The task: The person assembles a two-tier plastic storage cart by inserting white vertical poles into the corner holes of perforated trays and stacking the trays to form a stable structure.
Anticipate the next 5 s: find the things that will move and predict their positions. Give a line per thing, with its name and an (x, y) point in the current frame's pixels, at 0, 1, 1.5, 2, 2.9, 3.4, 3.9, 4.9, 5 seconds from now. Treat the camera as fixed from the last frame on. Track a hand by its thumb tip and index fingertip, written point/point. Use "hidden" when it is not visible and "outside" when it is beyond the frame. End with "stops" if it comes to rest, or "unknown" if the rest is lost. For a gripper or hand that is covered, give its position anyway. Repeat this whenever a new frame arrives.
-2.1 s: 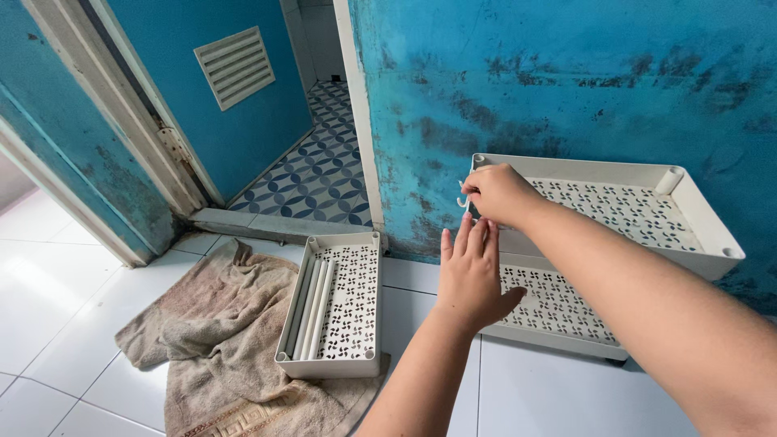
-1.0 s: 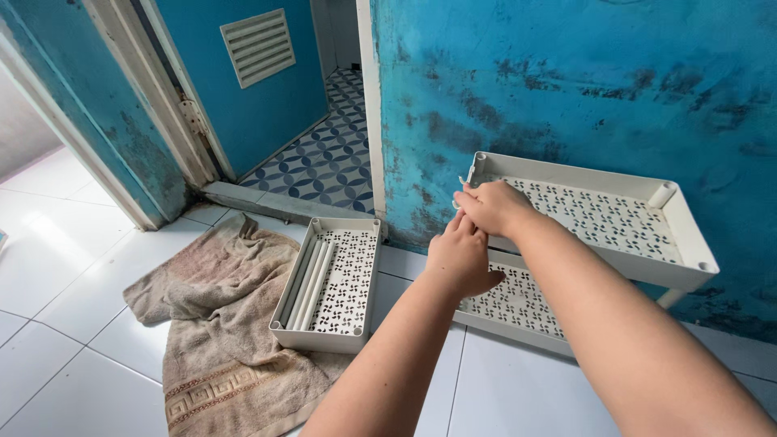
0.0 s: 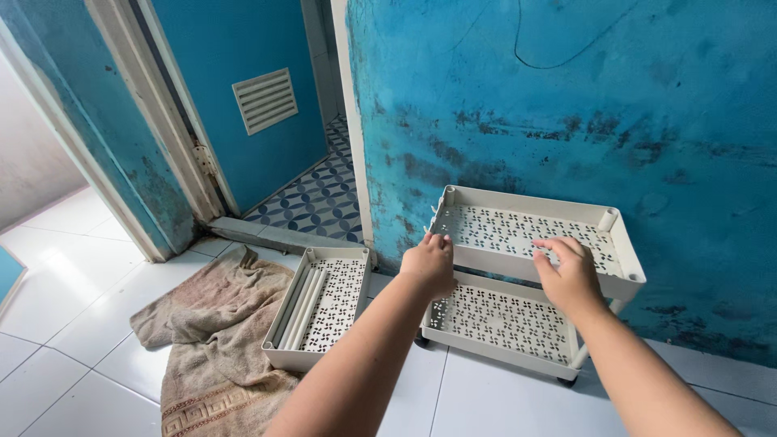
white plastic pole: (310, 310) (316, 306) (308, 297) (387, 209) (752, 176) (674, 150) (654, 139) (644, 153) (641, 140)
white two-tier wheeled cart: (524, 273) (524, 273) (524, 273) (524, 273) (524, 273) (517, 275) (511, 280) (485, 296) (492, 294)
left hand: (453, 281)/(447, 235) (311, 345)/(302, 346) (307, 312)/(305, 326) (368, 282)/(372, 278) (566, 236)/(524, 212) (568, 253)/(517, 230) (545, 250)/(503, 224) (421, 215)/(411, 221) (420, 215)/(410, 221)
right hand: (537, 254)/(535, 245) (345, 343)/(344, 340) (350, 335)/(350, 334) (371, 259)/(368, 246) (706, 169)/(712, 193) (645, 145)/(654, 166) (624, 144)/(639, 158) (613, 156)/(626, 173) (616, 151)/(617, 167)

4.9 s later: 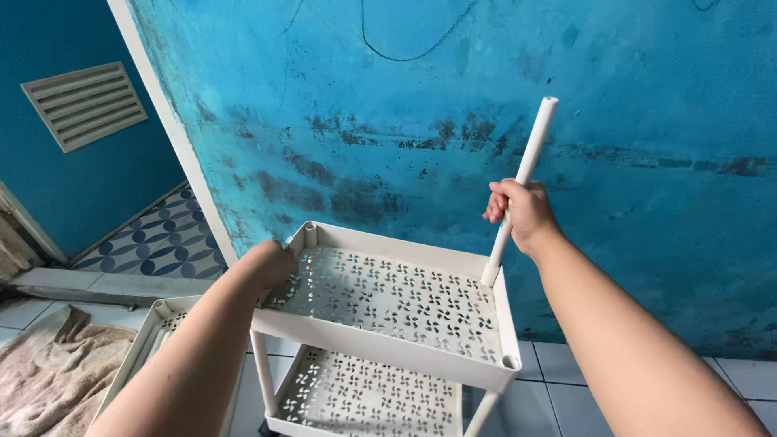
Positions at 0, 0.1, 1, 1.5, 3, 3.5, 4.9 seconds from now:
white plastic pole: (521, 180) (517, 165) (525, 171) (516, 174) (521, 170) (520, 177) (482, 178)
white two-tier wheeled cart: (382, 334) (389, 331) (395, 334) (394, 333) (394, 333) (389, 335) (424, 310)
left hand: (293, 253)/(283, 259) (291, 254)/(281, 260) (288, 254)/(271, 250) (290, 256)/(279, 254) (291, 257)/(282, 255) (289, 254)/(281, 255) (237, 260)/(228, 253)
right hand: (492, 181)/(506, 202) (494, 177)/(496, 196) (503, 171)/(501, 194) (483, 177)/(504, 202) (490, 193)/(512, 207) (494, 186)/(498, 203) (367, 271)/(374, 271)

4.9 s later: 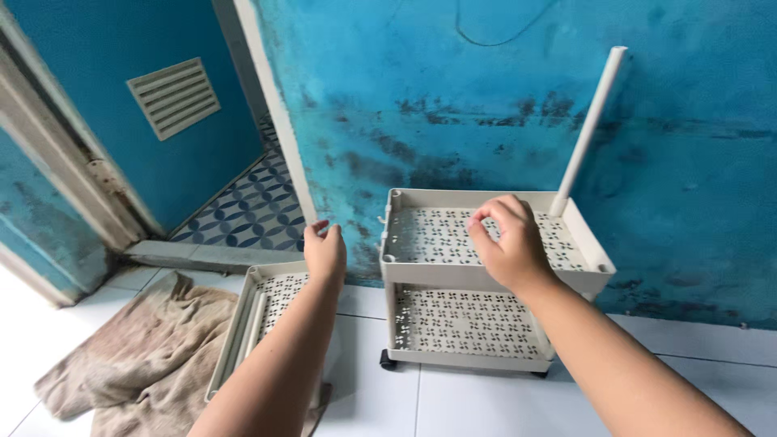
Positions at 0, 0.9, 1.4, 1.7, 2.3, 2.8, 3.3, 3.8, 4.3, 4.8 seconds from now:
white plastic pole: (254, 330) (254, 330) (259, 340) (266, 342) (304, 267) (450, 182) (512, 156) (416, 141) (382, 131) (387, 126)
white two-tier wheeled cart: (483, 273) (483, 273) (483, 273) (483, 273) (483, 273) (483, 273) (484, 271) (503, 280) (498, 284) (499, 286)
left hand: (336, 225)/(325, 220) (237, 383)/(212, 364) (242, 390)/(219, 363) (239, 390)/(217, 362) (228, 347)/(212, 349) (360, 219)/(343, 211) (393, 231)/(373, 206) (395, 234)/(385, 225) (395, 238)/(383, 222) (393, 240)/(380, 220)
right hand: (473, 222)/(479, 222) (246, 375)/(253, 370) (253, 380)/(268, 372) (267, 374)/(280, 362) (319, 303)/(324, 310) (430, 219)/(434, 224) (477, 152)/(475, 177) (395, 140)/(398, 161) (367, 144)/(378, 153) (377, 143)/(384, 155)

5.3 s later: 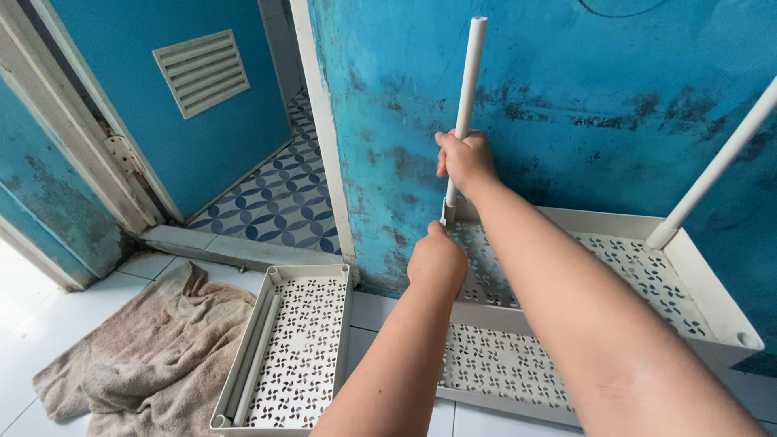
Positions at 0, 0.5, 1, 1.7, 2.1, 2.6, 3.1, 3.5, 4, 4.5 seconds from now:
white plastic pole: (257, 359) (257, 359) (257, 359) (257, 359) (257, 359) (257, 359) (257, 359) (257, 359) (257, 359) (262, 340)
white two-tier wheeled cart: (565, 316) (563, 310) (565, 317) (567, 317) (569, 317) (567, 309) (547, 299) stops
left hand: (445, 245)/(439, 232) (448, 252)/(437, 230) (448, 249)/(435, 225) (447, 255)/(438, 230) (461, 246)/(438, 230) (457, 238)/(441, 230) (403, 253)/(377, 234) (317, 351)/(296, 328) (259, 386)/(239, 363) (243, 389)/(230, 373)
right hand: (437, 132)/(441, 147) (435, 120)/(455, 142) (441, 123)/(445, 149) (437, 128)/(449, 152) (451, 123)/(448, 143) (441, 190)/(470, 176) (425, 243)/(444, 213) (374, 301)/(370, 278) (297, 389)/(282, 386) (264, 393)/(269, 394)

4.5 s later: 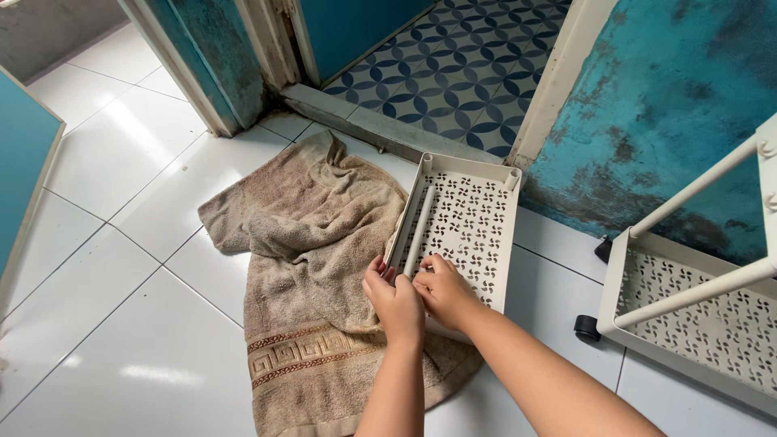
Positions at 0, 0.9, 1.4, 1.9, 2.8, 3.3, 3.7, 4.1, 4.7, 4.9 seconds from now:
white plastic pole: (419, 233) (460, 236) (554, 244) outside hidden hidden hidden hidden outside outside
white two-tier wheeled cart: (722, 267) (722, 267) (722, 267) (722, 267) (715, 238) (720, 240) (713, 240) stops
left hand: (397, 277)/(381, 258) (397, 273)/(381, 258) (422, 268)/(405, 247) outside/(773, 227) outside outside outside outside outside outside
right hand: (413, 286)/(415, 288) (458, 267)/(469, 245) (569, 310)/(562, 278) outside unknown

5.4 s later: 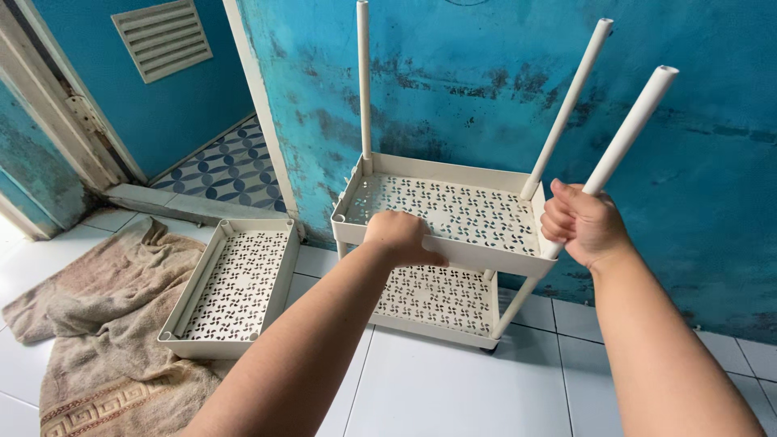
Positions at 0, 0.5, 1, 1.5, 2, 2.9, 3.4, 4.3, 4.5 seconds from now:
white plastic pole: (200, 286) (200, 286) (200, 286) (200, 286) (200, 286) (200, 286) (209, 287) (223, 287) (228, 287)
white two-tier wheeled cart: (439, 248) (436, 243) (436, 245) (435, 245) (433, 247) (492, 256) stops
left hand: (444, 270)/(420, 246) (444, 271)/(424, 243) (443, 272)/(424, 241) (444, 273)/(424, 240) (445, 274)/(425, 239) (322, 266)/(316, 234) (164, 303)/(171, 297) (181, 318)/(189, 320) (181, 318)/(188, 320)
right hand: (561, 180)/(583, 216) (568, 173)/(561, 205) (556, 192)/(552, 223) (554, 184)/(565, 207) (560, 180)/(553, 206) (360, 244)/(373, 218) (211, 311)/(201, 296) (207, 322)/(229, 308) (219, 320)/(236, 298)

